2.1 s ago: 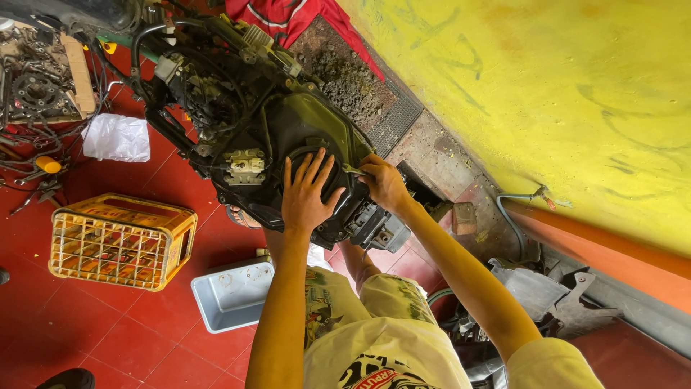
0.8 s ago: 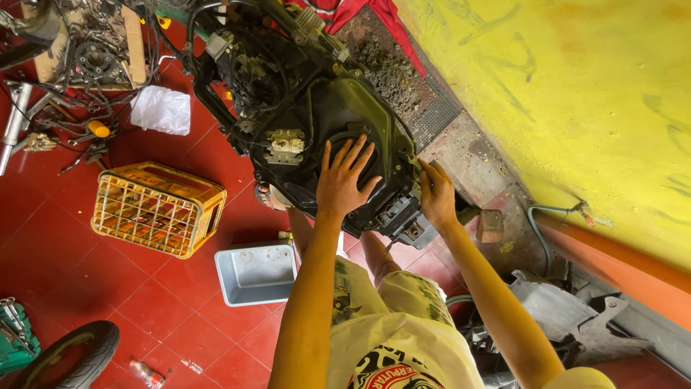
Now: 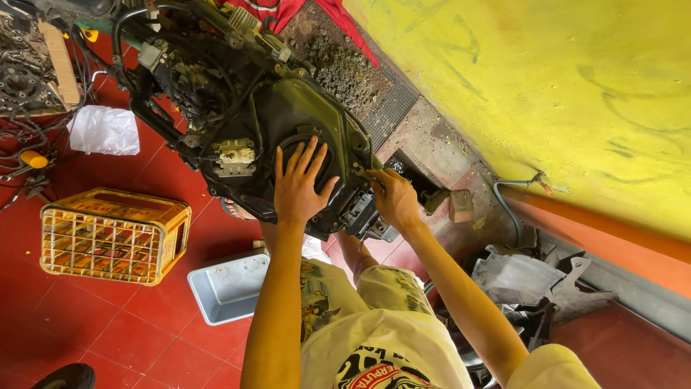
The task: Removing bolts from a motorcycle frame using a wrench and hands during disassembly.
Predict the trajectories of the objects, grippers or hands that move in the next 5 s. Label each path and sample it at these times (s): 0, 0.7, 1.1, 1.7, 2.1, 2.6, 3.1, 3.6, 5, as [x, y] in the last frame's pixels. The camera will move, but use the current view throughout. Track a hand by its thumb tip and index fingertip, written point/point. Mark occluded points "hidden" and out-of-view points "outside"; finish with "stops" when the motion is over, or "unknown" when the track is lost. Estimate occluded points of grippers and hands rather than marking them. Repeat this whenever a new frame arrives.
small metal wrench: [369, 176] [366, 180] [372, 165] [363, 155] [361, 153] [359, 153] [378, 165] [371, 162] [355, 154]
right hand: [370, 184]/[365, 175] [360, 183]/[365, 181] [377, 165]/[377, 163] [362, 151]/[364, 148] [357, 149]/[356, 144] [353, 144]/[354, 144] [386, 169]/[385, 163] [372, 162]/[372, 164] [345, 154]/[348, 137]

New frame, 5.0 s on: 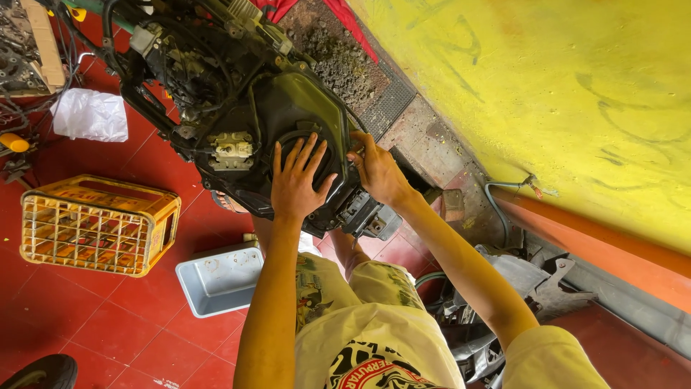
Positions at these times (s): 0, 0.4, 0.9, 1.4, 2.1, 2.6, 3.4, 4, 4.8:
small metal wrench: [355, 152] [351, 150] [342, 144] [353, 159] [367, 178] [372, 159] hidden hidden hidden
right hand: [346, 152]/[349, 135] [342, 152]/[348, 150] [342, 140]/[334, 138] [345, 165]/[327, 170] [356, 177]/[365, 170] [366, 158]/[365, 151] [357, 144]/[366, 118] [337, 153]/[321, 162] [347, 180]/[345, 162]

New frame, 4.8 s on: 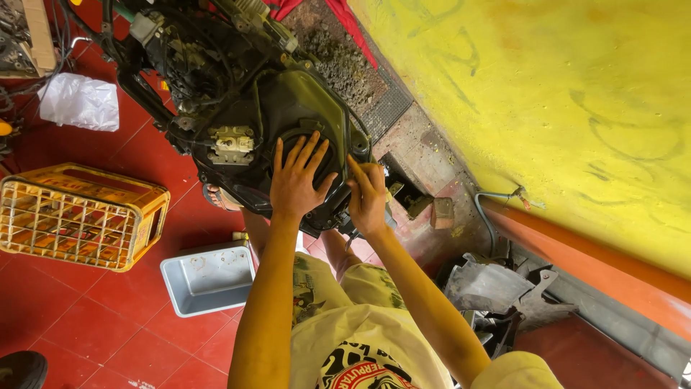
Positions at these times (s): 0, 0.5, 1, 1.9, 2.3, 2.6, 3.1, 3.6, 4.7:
small metal wrench: hidden [382, 138] [399, 164] [397, 156] [397, 155] [394, 153] [395, 152] [397, 150] [379, 162]
right hand: [350, 178]/[349, 160] [400, 132]/[374, 129] [350, 168]/[356, 163] [352, 167]/[361, 165] [353, 167]/[356, 162] [351, 164]/[359, 165] [350, 167]/[360, 166] [351, 167]/[359, 163] [358, 164]/[361, 158]

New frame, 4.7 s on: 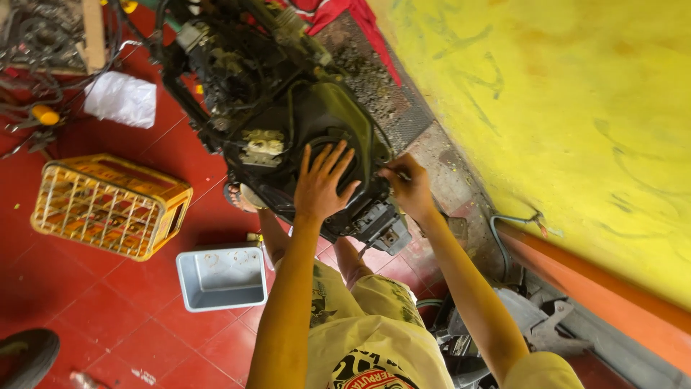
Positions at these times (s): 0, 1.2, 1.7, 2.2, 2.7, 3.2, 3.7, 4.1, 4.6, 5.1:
small metal wrench: [401, 175] hidden hidden hidden hidden [380, 107] [370, 99] [363, 96] [356, 86] [354, 94]
left hand: [359, 180]/[354, 151] [340, 180]/[341, 152] [353, 187]/[347, 156] [364, 176]/[348, 140] [379, 160]/[370, 135] [358, 125]/[341, 98] [356, 125]/[342, 95] [349, 116]/[338, 97] [348, 105]/[337, 84] [347, 105]/[338, 81]
right hand: [379, 175]/[383, 170] [228, 258]/[227, 258] unknown

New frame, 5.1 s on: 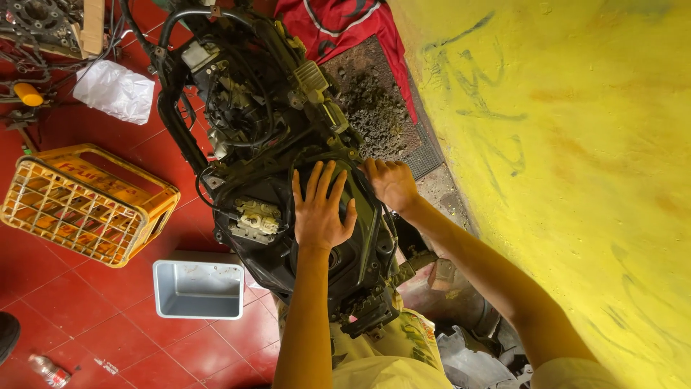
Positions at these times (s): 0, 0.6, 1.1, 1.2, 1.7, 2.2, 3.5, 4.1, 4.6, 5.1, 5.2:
small metal wrench: [363, 165] [364, 152] [360, 149] [363, 151] [370, 161] [377, 172] [367, 156] [363, 146] [366, 154] [361, 159] [361, 160]
right hand: [366, 171]/[371, 173] [368, 150]/[383, 143] [368, 148]/[366, 138] [368, 152]/[370, 142] [385, 138]/[375, 130] [385, 176]/[372, 164] [384, 164]/[367, 156] [381, 134]/[357, 135] [389, 167]/[369, 156] [371, 183]/[363, 165] [370, 183]/[362, 166]

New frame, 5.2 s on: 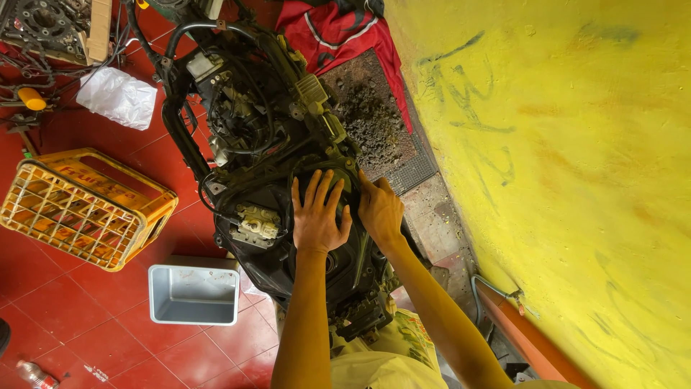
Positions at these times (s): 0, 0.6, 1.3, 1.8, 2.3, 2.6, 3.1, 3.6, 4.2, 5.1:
small metal wrench: [356, 169] [361, 163] [360, 151] [368, 174] [366, 160] [359, 146] [358, 136] [351, 136] [342, 141] hidden
right hand: [365, 191]/[358, 174] [384, 166]/[363, 164] [375, 144]/[359, 144] [372, 177]/[363, 170] [376, 157]/[370, 149] [365, 130]/[358, 104] [353, 141]/[352, 142] [348, 138]/[345, 139] [333, 146]/[333, 145] [350, 165]/[336, 147]

